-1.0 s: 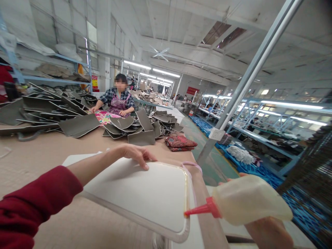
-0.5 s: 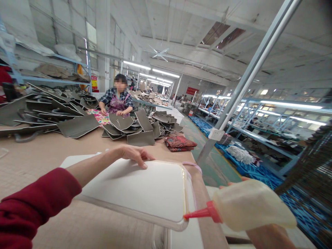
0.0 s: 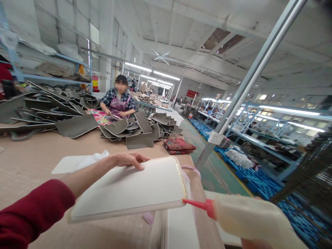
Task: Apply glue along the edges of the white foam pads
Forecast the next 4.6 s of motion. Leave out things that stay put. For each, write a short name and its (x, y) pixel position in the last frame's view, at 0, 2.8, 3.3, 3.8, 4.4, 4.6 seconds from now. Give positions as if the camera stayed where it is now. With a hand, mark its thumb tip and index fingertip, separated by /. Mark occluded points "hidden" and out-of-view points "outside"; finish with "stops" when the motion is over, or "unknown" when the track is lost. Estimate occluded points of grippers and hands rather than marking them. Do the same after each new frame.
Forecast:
white foam pad: (136, 190) (155, 196) (157, 189) (156, 180) (160, 193) (157, 191)
glue bottle with red nozzle: (249, 220) hidden hidden (222, 208) (211, 190) (197, 208)
left hand: (144, 171)/(155, 168) (159, 168)/(162, 164) (160, 164)/(162, 161) (158, 159)/(159, 155) (160, 172)/(167, 160) (161, 170)/(166, 159)

